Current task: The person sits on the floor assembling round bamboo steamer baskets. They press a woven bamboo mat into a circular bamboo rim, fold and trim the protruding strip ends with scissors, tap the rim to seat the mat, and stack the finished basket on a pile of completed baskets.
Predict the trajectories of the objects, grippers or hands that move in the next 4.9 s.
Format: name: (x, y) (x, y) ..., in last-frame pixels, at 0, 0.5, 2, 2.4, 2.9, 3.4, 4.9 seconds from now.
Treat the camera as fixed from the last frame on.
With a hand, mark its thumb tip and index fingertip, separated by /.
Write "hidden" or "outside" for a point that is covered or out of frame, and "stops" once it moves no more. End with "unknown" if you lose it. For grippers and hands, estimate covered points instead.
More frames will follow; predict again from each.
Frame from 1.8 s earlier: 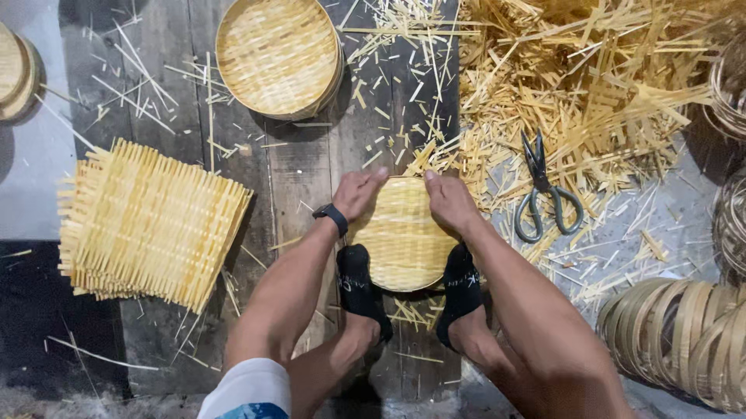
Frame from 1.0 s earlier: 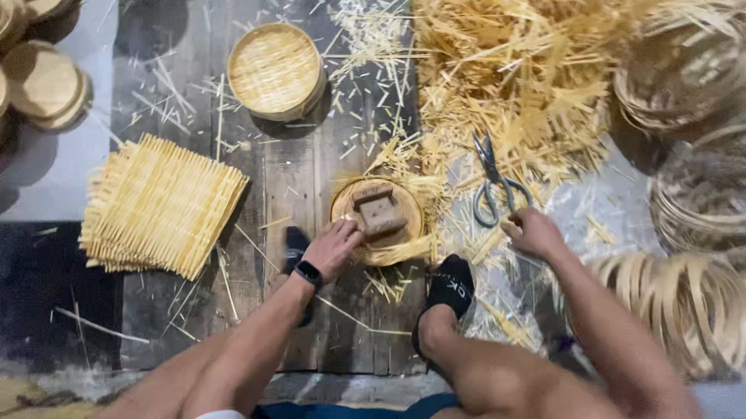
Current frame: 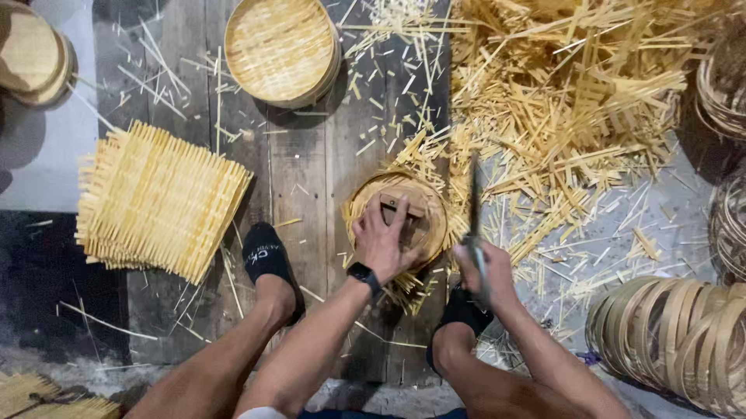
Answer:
metal scissors: (474, 230) (471, 223) (465, 201) (461, 199) (456, 200) stops
left hand: (421, 250)/(403, 197) (405, 253)/(420, 200) (419, 257)/(429, 207) (409, 261)/(432, 232) (428, 244)/(383, 200) (415, 264)/(412, 200) (403, 266)/(424, 232)
right hand: (457, 248)/(460, 257) (476, 245)/(504, 228) (477, 219)/(500, 210) (474, 211)/(494, 199) (461, 216)/(485, 191) (473, 206)/(493, 205) (462, 213)/(483, 199)

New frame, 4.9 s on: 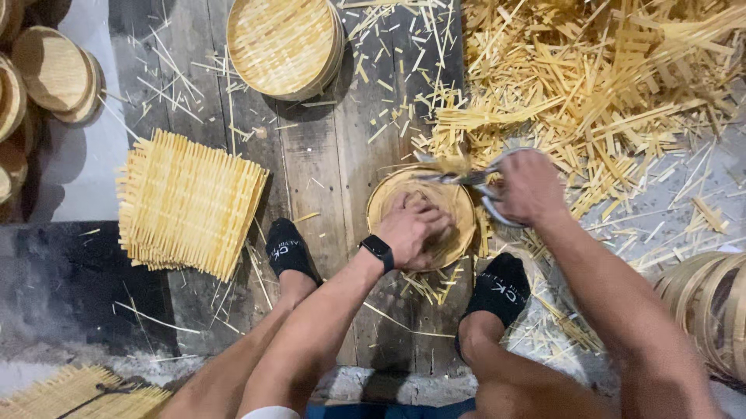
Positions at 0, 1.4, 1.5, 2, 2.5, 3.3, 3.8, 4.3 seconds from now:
metal scissors: (476, 179) (474, 183) (476, 184) (563, 153) stops
round woven bamboo basket: (421, 219) (420, 224) (420, 223) (418, 224) (427, 228) (429, 211) (432, 197) (451, 188)
round wooden mold with handle: (422, 218) (424, 224) (424, 223) (418, 225) (426, 229) (427, 204) (432, 195) (457, 206)
left hand: (426, 254)/(446, 217) (416, 264)/(447, 211) (415, 263)/(445, 211) (406, 173)/(397, 167) (435, 179)/(426, 172) (379, 213)/(385, 212) (409, 236)/(410, 232) (427, 203)/(423, 183)
right hand: (488, 194)/(510, 177) (487, 196)/(508, 174) (492, 192)/(507, 179) (540, 192)/(575, 175) (474, 206)/(478, 208) (480, 222)/(471, 230) (468, 231)/(465, 241) (437, 224)/(483, 177)

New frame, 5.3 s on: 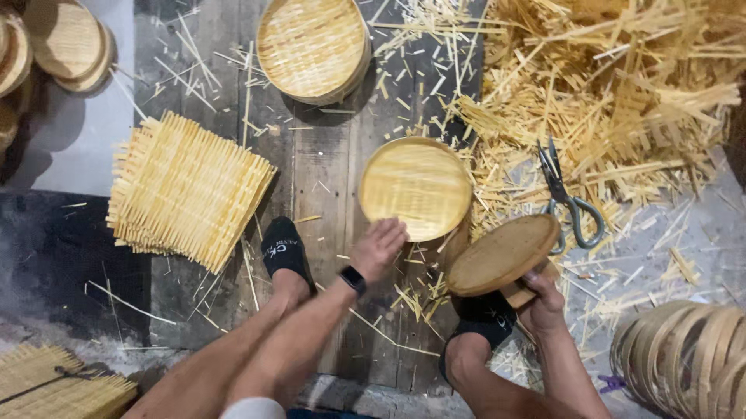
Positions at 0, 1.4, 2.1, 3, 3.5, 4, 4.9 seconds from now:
round woven bamboo basket: (415, 189) (311, 39) stops
round wooden mold with handle: (505, 257) (506, 259) (476, 251) (423, 217) hidden hidden hidden
woven bamboo mat: (196, 190) (196, 190) (196, 190) (187, 191) (389, 214) (414, 223) (409, 224)
left hand: (391, 244)/(407, 230) (322, 106)/(331, 92) (342, 118)/(337, 97) (244, 218)/(231, 216) (383, 268)/(395, 252) (362, 219)/(357, 208) (279, 120)/(254, 99)
right hand: (530, 277)/(520, 252) (534, 279)/(527, 256) (511, 268)/(496, 237) (476, 255)/(466, 257) (512, 229)/(485, 227) (464, 232)/(468, 220) outside

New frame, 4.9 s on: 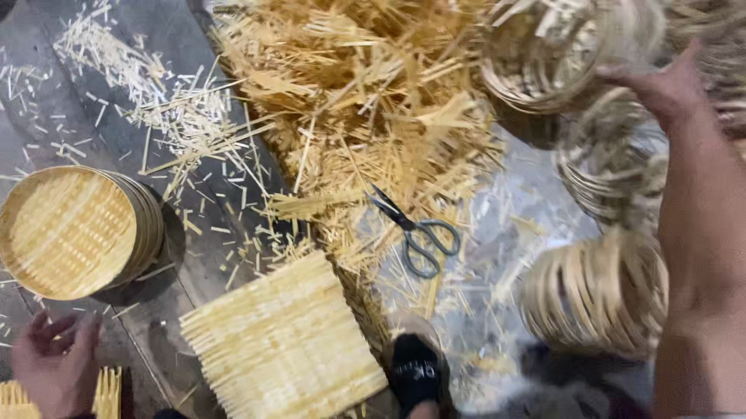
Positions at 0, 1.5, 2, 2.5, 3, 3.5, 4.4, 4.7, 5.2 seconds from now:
bamboo rim hoop: hidden hidden (651, 261) (697, 273) outside outside (285, 380) (313, 414) (301, 392)
bundle of thin bamboo hoops: (559, 49) (565, 213) (546, 216) stops
thin spare bamboo hoop: hidden hidden (636, 235) (627, 258) (620, 259) stops
left hand: (95, 317)/(51, 313) outside (103, 407)/(83, 394) (105, 399)/(88, 393) (266, 374)/(294, 362) (224, 389)/outside (175, 393)/(207, 402) (226, 379)/(248, 394) (194, 378)/(216, 397)
right hand: (607, 79)/(693, 38) (563, 279)/(563, 273) (602, 314)/(620, 290) (624, 316)/(627, 308) outside outside (349, 312)/(336, 325) (326, 335)/(336, 351) (344, 319)/(346, 340)

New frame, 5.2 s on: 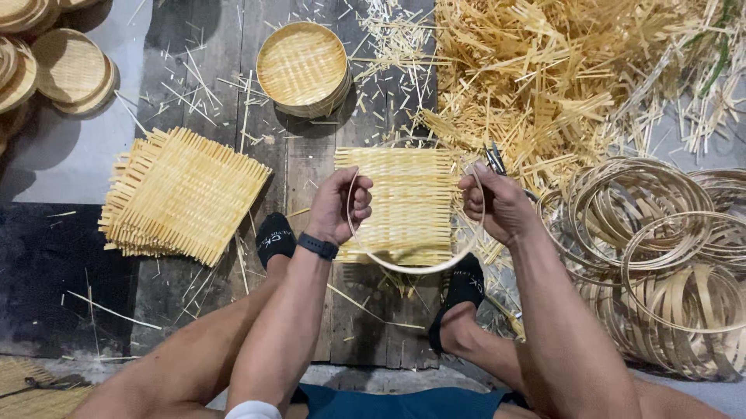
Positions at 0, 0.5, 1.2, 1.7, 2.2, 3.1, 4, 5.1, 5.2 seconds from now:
woven bamboo mat: (394, 206) (394, 206) (394, 206) (394, 206) (394, 206) (394, 206) (394, 206) (409, 191) (411, 190)
bamboo rim hoop: (415, 209) (419, 211) (396, 179) (403, 205) (407, 189) (392, 213) (395, 215) (401, 212) (401, 211)
left hand: (352, 167)/(360, 184) (358, 171)/(360, 193) (329, 170)/(335, 197) (342, 162)/(346, 183) (346, 184)/(347, 180) (345, 208)/(340, 205) (349, 213)/(343, 209) (382, 166)/(383, 163) (382, 165)/(382, 163)
right hand: (478, 165)/(466, 187) (481, 166)/(474, 192) (468, 185)/(450, 216) (478, 179)/(455, 197) (476, 182)/(467, 181) (438, 206)/(441, 202) (440, 203)/(445, 202) (368, 259)/(365, 229) (371, 249)/(370, 229)

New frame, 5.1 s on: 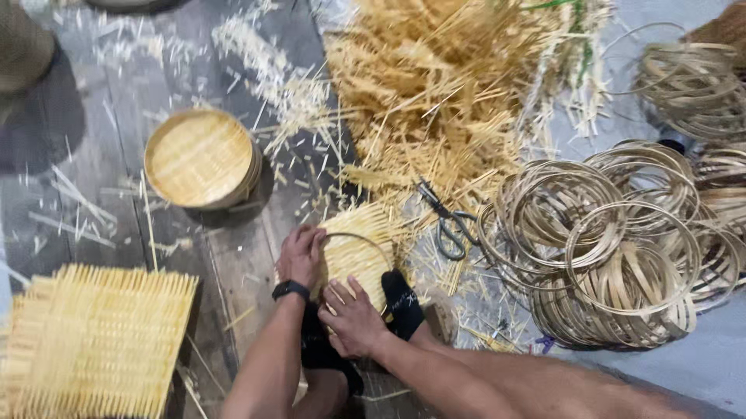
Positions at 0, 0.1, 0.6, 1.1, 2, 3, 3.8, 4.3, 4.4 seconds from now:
metal scissors: (444, 215) (444, 215) (444, 215) (444, 215) (444, 215) (444, 215) (444, 215) (445, 228) (447, 238)
woven bamboo mat: (356, 258) (357, 257) (345, 284) (343, 285) (345, 285) (348, 284) (348, 284) (340, 279) (343, 274)
left hand: (320, 236)/(321, 231) (320, 235)/(320, 231) (316, 232)/(315, 235) (318, 233)/(314, 242) (296, 269)/(293, 271) (298, 278)/(299, 284) (344, 322)/(353, 304) (366, 276)/(339, 259) (365, 288)/(347, 262)
right hand: (334, 339)/(322, 308) (334, 330)/(327, 306) (337, 232)/(340, 239) (347, 225)/(350, 237) (305, 242)/(318, 242) (292, 259)/(298, 253) (449, 256)/(459, 250) (448, 259)/(458, 249) (447, 269)/(451, 261)

